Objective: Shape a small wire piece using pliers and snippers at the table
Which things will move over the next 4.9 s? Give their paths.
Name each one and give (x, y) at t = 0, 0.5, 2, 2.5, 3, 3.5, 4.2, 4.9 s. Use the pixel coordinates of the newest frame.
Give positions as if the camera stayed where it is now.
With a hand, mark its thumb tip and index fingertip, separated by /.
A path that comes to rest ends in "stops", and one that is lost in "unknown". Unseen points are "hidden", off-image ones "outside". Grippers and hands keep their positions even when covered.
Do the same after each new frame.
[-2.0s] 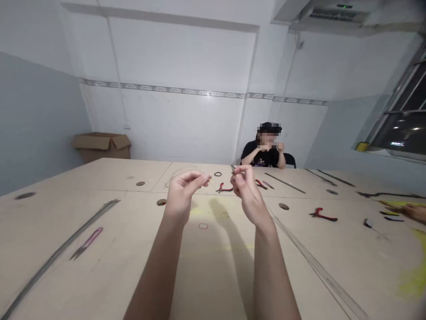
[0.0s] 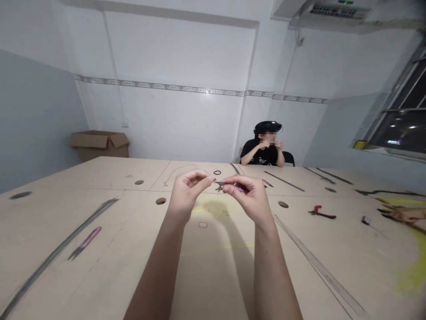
small pink thread snippers: (228, 185) (239, 176) (287, 200) (261, 187) (275, 190) (282, 191) stops
clear plastic ruler: (316, 262) (316, 262) (313, 213) (265, 185) (269, 188) (276, 189) stops
small wire piece: (215, 180) (212, 179) (204, 186) (204, 189) (214, 193) (218, 195) stops
left hand: (216, 177)/(213, 182) (214, 175)/(211, 180) (207, 182)/(204, 186) (206, 184)/(201, 190) (218, 188)/(213, 193) (223, 189)/(217, 195) stops
right hand: (221, 186)/(221, 185) (235, 177)/(232, 174) (281, 202)/(280, 201) (237, 184)/(253, 185) (249, 186)/(266, 189) (255, 188)/(272, 190) stops

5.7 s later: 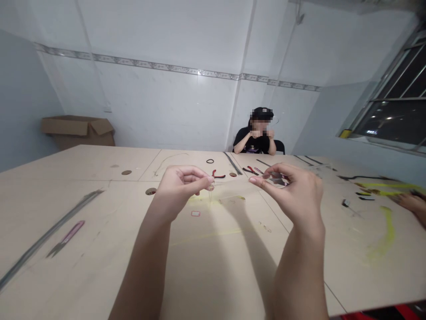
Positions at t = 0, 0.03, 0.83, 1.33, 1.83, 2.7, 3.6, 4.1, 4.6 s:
small pink thread snippers: (277, 179) (277, 179) (270, 177) (275, 200) (269, 189) (231, 175) (286, 204) (270, 218) (267, 217)
clear plastic ruler: (272, 179) (272, 179) (267, 176) (285, 214) (288, 218) stops
small wire piece: (211, 186) (211, 186) (209, 182) (204, 175) (208, 178) (220, 175) hidden hidden hidden
left hand: (216, 179)/(212, 186) (216, 179)/(212, 186) (214, 175)/(209, 181) (208, 169)/(203, 175) (212, 174)/(209, 180) (221, 176)/(221, 181) unknown
right hand: (249, 177)/(266, 179) (249, 177)/(266, 179) (250, 174)/(264, 178) (271, 198)/(277, 200) (263, 186)/(266, 189) (225, 174)/(226, 177) (277, 199)/(281, 206) (268, 214)/(270, 217) unknown

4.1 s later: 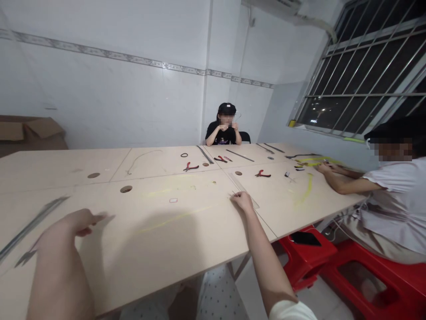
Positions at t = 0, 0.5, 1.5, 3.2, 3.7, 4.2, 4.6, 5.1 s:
small pink thread snippers: (235, 196) (233, 195) (228, 194) (224, 197) (225, 196) (230, 194) (235, 192) (232, 190)

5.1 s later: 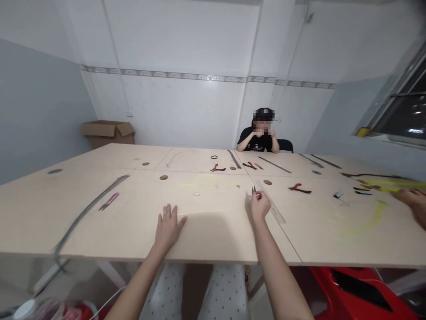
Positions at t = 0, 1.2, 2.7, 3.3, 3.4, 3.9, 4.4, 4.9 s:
small pink thread snippers: (255, 194) (238, 177) (230, 183) (228, 182) (226, 178) (215, 165) (205, 155) (212, 155)
small wire piece: hidden hidden hidden hidden hidden (210, 165) (201, 158) (207, 159)
left hand: (184, 217)/(176, 207) (193, 185)/(197, 182) (198, 187)/(202, 185) (198, 187)/(202, 186) (198, 188)/(203, 186) (207, 163)/(208, 164) (197, 157)/(200, 160) (207, 161)/(209, 161)
right hand: (256, 191)/(255, 195) (236, 176)/(237, 178) (227, 186)/(229, 184) (225, 183)/(227, 183) (224, 180)/(226, 181) (216, 167)/(215, 169) (209, 158)/(204, 159) (213, 158)/(208, 158)

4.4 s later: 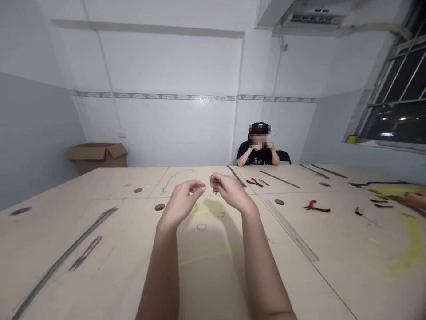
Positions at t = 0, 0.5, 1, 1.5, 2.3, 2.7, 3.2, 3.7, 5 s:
small pink thread snippers: (214, 182) (225, 183) (226, 181) (237, 176) (229, 180) (226, 183) (227, 179) (229, 178) (236, 175)
small wire piece: (210, 187) (218, 189) (216, 185) (208, 178) (216, 177) (216, 179) (214, 179) (214, 180) (209, 178)
left hand: (206, 188)/(209, 190) (220, 192)/(221, 191) (216, 184)/(217, 188) (209, 177)/(209, 179) (215, 177)/(216, 177) (214, 179)/(214, 180) (214, 179)/(212, 182) (214, 178)/(213, 182) (210, 177)/(209, 179)
right hand: (219, 186)/(214, 188) (226, 186)/(220, 187) (226, 184)/(221, 186) (222, 175)/(223, 178) (217, 180)/(217, 184) (214, 183)/(215, 188) (215, 182)/(215, 185) (217, 179)/(217, 184) (224, 173)/(225, 177)

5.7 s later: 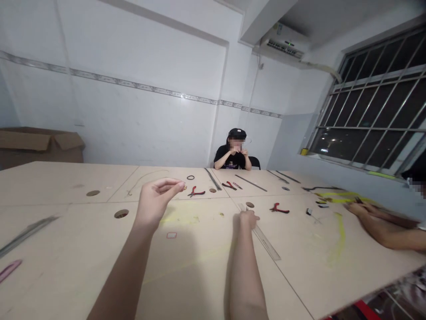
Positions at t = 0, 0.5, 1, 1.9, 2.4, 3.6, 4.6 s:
small pink thread snippers: (248, 210) hidden hidden (224, 187) (222, 188) (224, 187) (224, 185)
clear plastic ruler: (260, 236) (252, 231) (244, 220) (219, 187) (218, 189) (216, 190) (212, 194)
left hand: (186, 184)/(182, 185) (186, 184)/(183, 184) (185, 187)/(181, 188) (187, 189)/(179, 194) (188, 189)/(181, 194) (190, 190)/(184, 194) (193, 189)/(187, 193)

